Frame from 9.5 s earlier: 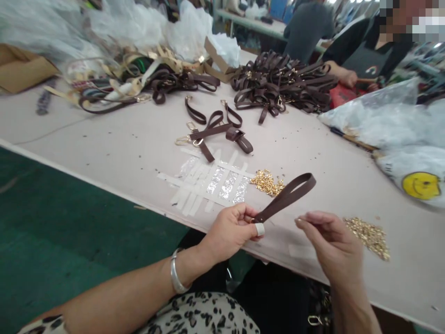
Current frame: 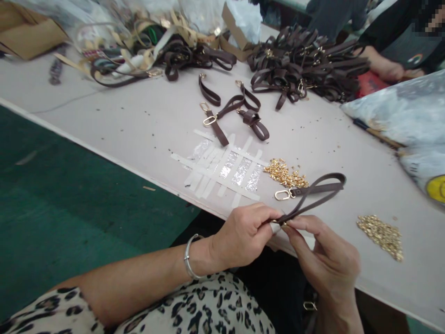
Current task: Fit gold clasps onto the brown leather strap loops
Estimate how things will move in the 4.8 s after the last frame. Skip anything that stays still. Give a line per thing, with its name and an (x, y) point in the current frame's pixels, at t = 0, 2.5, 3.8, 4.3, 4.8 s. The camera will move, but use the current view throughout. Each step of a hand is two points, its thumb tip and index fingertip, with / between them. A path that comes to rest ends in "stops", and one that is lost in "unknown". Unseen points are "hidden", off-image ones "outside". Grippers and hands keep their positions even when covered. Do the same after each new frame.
brown leather strap loop with gold clasp: (309, 199) (369, 284) hidden hidden hidden
brown leather strap loop with gold clasp: (311, 190) (311, 190) (311, 190) (313, 187) (317, 204)
left hand: (271, 225)/(286, 224) (306, 287)/(322, 285) (202, 121)/(213, 118) (292, 198)/(291, 193) (296, 196)/(298, 198)
right hand: (291, 229)/(289, 226) (301, 282)/(293, 258) unknown

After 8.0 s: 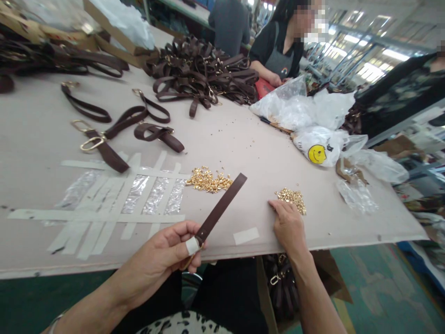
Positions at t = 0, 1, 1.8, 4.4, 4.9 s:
brown leather strap loop with gold clasp: (122, 123) (122, 123) (122, 123) (124, 142) (70, 140)
brown leather strap loop with gold clasp: (85, 105) (85, 105) (85, 105) (77, 125) (72, 158)
left hand: (203, 242)/(203, 237) (209, 246)/(207, 240) (196, 251)/(209, 242) (100, 152)/(111, 152) (28, 166)/(66, 155)
right hand: (280, 212)/(269, 202) (278, 216)/(275, 209) (212, 249)/(214, 245) (239, 237)/(238, 224) (214, 212)/(211, 206)

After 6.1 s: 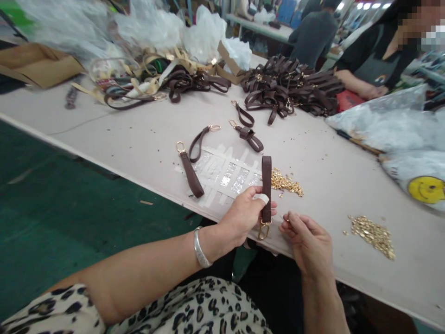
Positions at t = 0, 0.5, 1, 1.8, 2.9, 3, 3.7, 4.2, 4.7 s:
brown leather strap loop with gold clasp: (266, 192) (273, 195) (279, 193) (304, 199) (340, 247) (345, 247) (295, 209) (293, 203) (291, 201)
left hand: (265, 201)/(270, 192) (272, 203)/(276, 195) (276, 207)/(280, 199) (285, 216)/(299, 212) (289, 243)/(295, 244) (287, 242)/(296, 246) (287, 238)/(280, 235) (282, 229)/(282, 225) (277, 228)/(278, 223)
right hand: (290, 214)/(289, 215) (283, 222)/(288, 219) (279, 222)/(282, 216) (285, 221)/(295, 213) (293, 241)/(299, 231) (295, 241)/(302, 233) (352, 239)/(348, 230) (347, 232)/(343, 226) (349, 228)/(348, 223)

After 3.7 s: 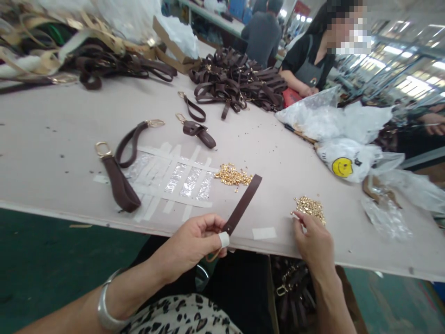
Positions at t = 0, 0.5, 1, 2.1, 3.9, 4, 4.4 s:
brown leather strap loop with gold clasp: (120, 183) (120, 183) (120, 183) (120, 183) (132, 188) (135, 185) (145, 197)
left hand: (233, 239)/(229, 237) (230, 230)/(232, 225) (227, 230)/(229, 224) (217, 231)/(230, 228) (98, 163)/(126, 163) (97, 163)/(125, 163) (98, 181)/(115, 178)
right hand: (296, 220)/(293, 213) (293, 214)/(291, 209) (294, 210)/(294, 206) (233, 225)/(241, 222) (261, 233)/(260, 219) (253, 228)/(252, 214) (236, 209)/(238, 200)

